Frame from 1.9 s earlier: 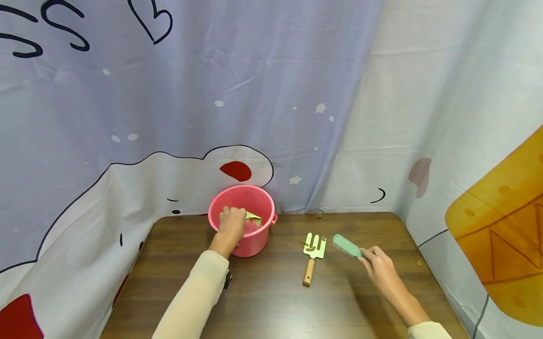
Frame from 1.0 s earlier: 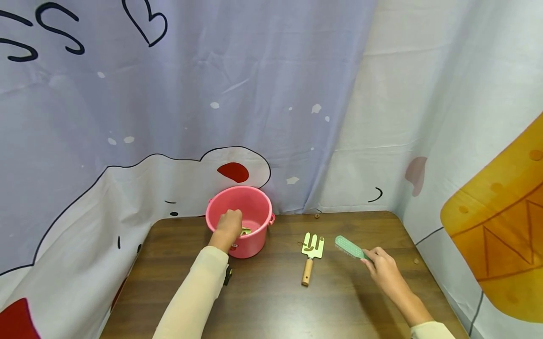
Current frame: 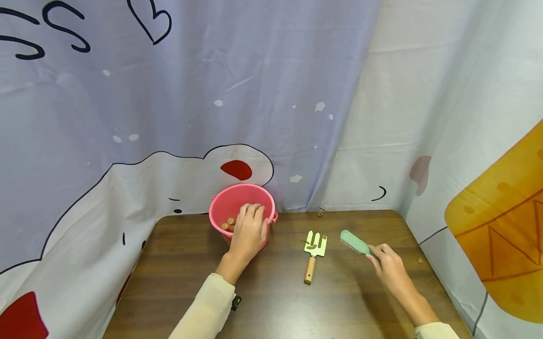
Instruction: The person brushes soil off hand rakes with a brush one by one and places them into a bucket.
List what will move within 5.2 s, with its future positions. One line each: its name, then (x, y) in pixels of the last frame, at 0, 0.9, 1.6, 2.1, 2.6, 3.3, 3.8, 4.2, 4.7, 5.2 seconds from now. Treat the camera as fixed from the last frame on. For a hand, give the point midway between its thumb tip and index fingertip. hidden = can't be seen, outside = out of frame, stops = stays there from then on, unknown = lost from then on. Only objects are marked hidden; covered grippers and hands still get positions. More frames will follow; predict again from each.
mint green brush: (358, 244) (354, 251) (357, 252) (357, 252) (354, 253) (353, 252) (353, 254) (352, 254) (344, 248) (326, 240)
green hand rake with wooden handle: (313, 256) (313, 256) (313, 256) (313, 255) (309, 257) (298, 261) (297, 260) (294, 257) (291, 248) (294, 242)
left hand: (265, 213) (302, 250) (308, 261) (311, 265) (304, 268) (290, 265) (290, 258) (288, 256) (288, 248) (287, 243)
right hand: (366, 249) (363, 257) (366, 258) (366, 258) (364, 259) (363, 258) (362, 259) (361, 258) (353, 252) (335, 245)

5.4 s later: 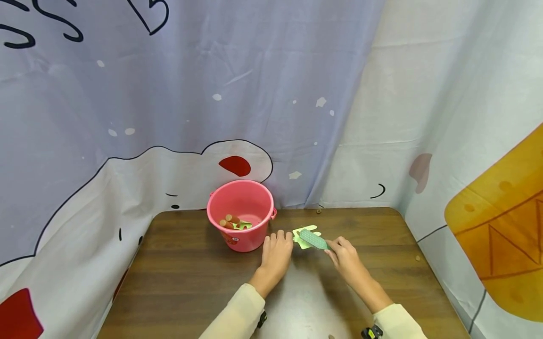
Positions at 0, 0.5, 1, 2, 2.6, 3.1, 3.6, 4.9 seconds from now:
mint green brush: (316, 240) (314, 239) (322, 236) (318, 237) (318, 238) (326, 235) (334, 232) (329, 233)
right hand: (325, 244) (323, 242) (330, 240) (328, 241) (328, 243) (335, 241) (343, 238) (337, 238)

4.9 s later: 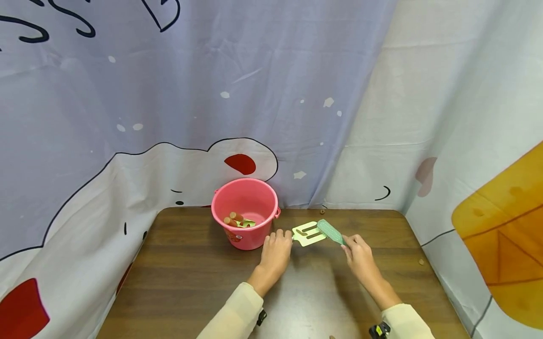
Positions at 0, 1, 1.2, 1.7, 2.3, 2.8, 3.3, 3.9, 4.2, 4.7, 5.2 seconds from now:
mint green brush: (333, 234) (315, 233) (310, 236) (316, 237) (327, 233) (327, 232) (316, 240) (325, 236) (333, 233) (316, 240) (318, 237)
right hand: (341, 239) (325, 239) (321, 242) (326, 240) (335, 238) (336, 238) (327, 244) (335, 240) (342, 239) (327, 244) (328, 241)

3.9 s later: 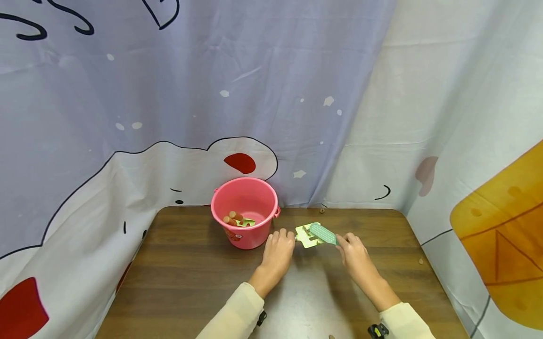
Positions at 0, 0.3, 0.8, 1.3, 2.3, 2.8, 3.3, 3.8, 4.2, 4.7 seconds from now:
mint green brush: (325, 235) (332, 233) (316, 239) (318, 236) (339, 230) (338, 229) (342, 225) (319, 237) (319, 232) (333, 229)
right hand: (335, 239) (342, 238) (327, 244) (328, 241) (347, 237) (347, 236) (350, 232) (330, 242) (329, 237) (342, 234)

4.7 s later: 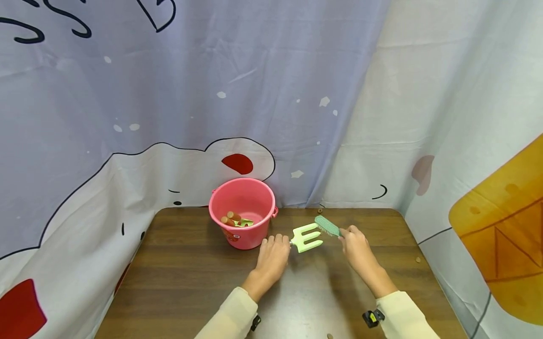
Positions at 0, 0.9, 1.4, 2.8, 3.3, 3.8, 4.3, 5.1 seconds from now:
mint green brush: (330, 228) (338, 232) (346, 234) (354, 244) (355, 244) (355, 244) (356, 246) (356, 252)
green hand rake with wooden handle: (293, 242) (280, 225) (260, 217) (244, 204) (246, 209) (245, 216) (246, 221) (240, 220)
left hand: (287, 244) (275, 229) (255, 222) (241, 208) (246, 210) stops
right hand: (339, 233) (347, 239) (354, 241) (364, 250) (364, 250) (365, 251) (365, 252) (363, 260)

